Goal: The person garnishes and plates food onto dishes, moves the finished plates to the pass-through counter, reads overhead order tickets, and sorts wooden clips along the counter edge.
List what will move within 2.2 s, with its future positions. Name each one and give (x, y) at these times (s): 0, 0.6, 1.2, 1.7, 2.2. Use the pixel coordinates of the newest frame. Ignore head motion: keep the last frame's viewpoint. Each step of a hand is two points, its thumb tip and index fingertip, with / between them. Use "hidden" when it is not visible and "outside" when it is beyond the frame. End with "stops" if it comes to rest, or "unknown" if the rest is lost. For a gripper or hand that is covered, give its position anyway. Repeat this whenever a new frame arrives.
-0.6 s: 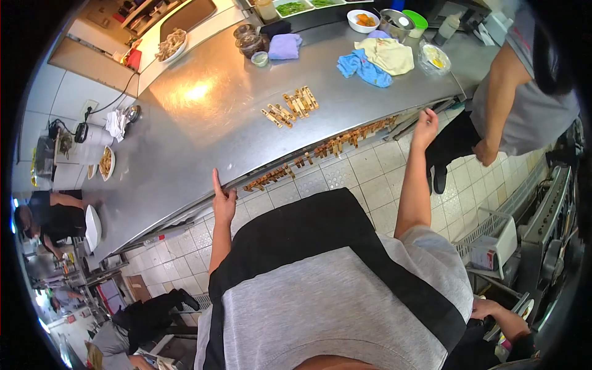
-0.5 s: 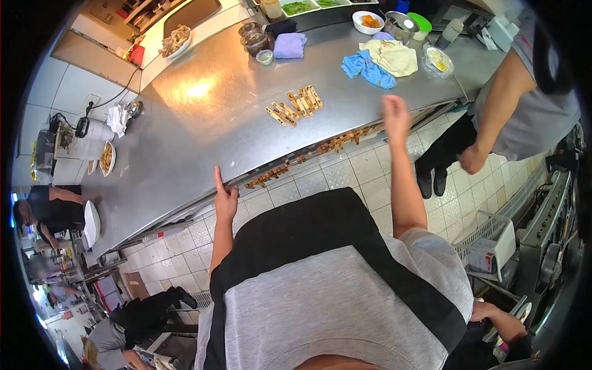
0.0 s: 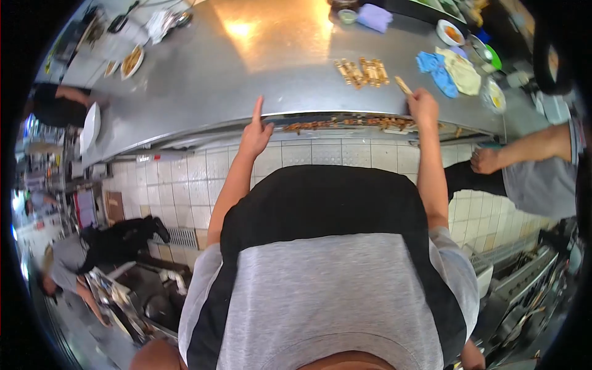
wooden clip: (403, 86) (282, 144) (280, 126) hidden hidden
wooden clip: (343, 72) (343, 72) (343, 72) (344, 80) (393, 113)
right hand: (411, 96)/(413, 96) (289, 154)/(290, 154) (325, 112)/(324, 105) (348, 94)/(352, 86) (402, 129)/(406, 126)

